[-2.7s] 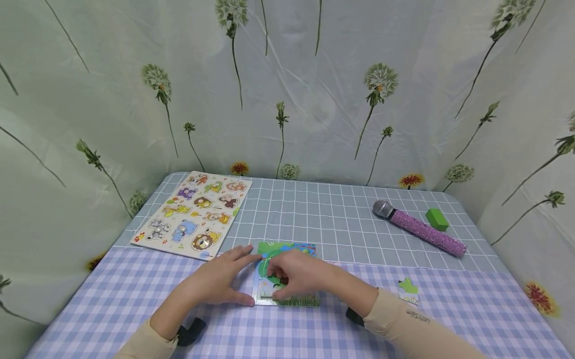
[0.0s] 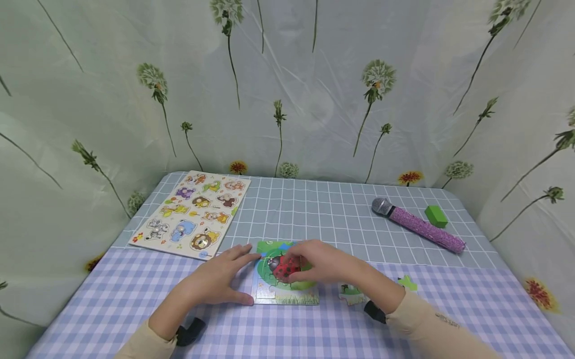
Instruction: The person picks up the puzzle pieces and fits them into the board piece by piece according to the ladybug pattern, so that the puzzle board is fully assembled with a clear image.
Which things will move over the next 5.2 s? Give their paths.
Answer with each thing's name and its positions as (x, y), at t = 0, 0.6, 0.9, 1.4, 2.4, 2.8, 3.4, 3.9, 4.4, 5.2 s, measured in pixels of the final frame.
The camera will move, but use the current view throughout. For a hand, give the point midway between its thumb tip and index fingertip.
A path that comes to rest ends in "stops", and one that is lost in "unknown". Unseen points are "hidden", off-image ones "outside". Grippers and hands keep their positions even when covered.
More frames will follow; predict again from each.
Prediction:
puzzle piece with black ladybug legs: (351, 294) (351, 294) (351, 294) (352, 292) (353, 292) (349, 292) (332, 282) (315, 278) (300, 279) (286, 288)
right hand: (284, 276) (322, 277) (334, 285) (344, 296) (348, 301) (345, 298) (329, 285) (313, 280) (299, 282) (283, 291)

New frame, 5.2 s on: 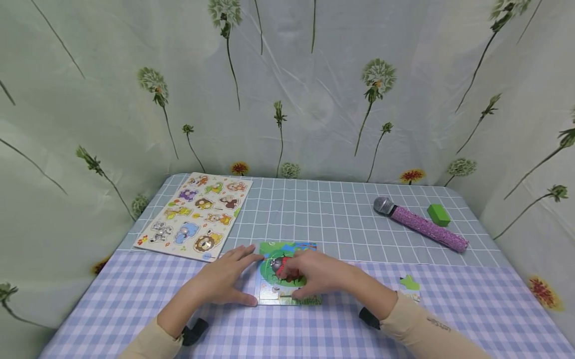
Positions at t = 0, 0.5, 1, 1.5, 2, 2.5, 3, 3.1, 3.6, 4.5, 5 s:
right hand: (285, 292) (285, 295) (284, 296) (284, 297) (285, 297) (286, 295) (309, 283) (317, 281) (359, 274) (402, 287) (403, 292)

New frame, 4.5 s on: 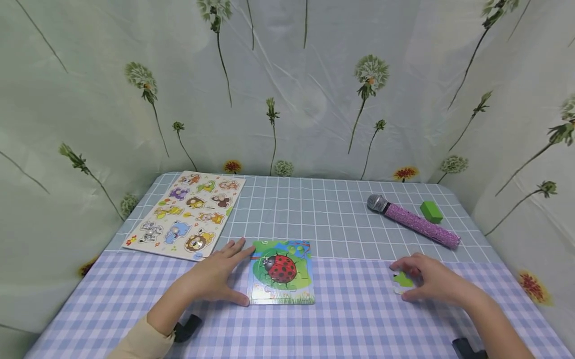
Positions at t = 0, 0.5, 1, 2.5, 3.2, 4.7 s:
lime green and white puzzle piece: (402, 283) (403, 285) (396, 281) (329, 275) (311, 284) hidden
right hand: (396, 285) (397, 290) (389, 289) (324, 281) (307, 290) unknown

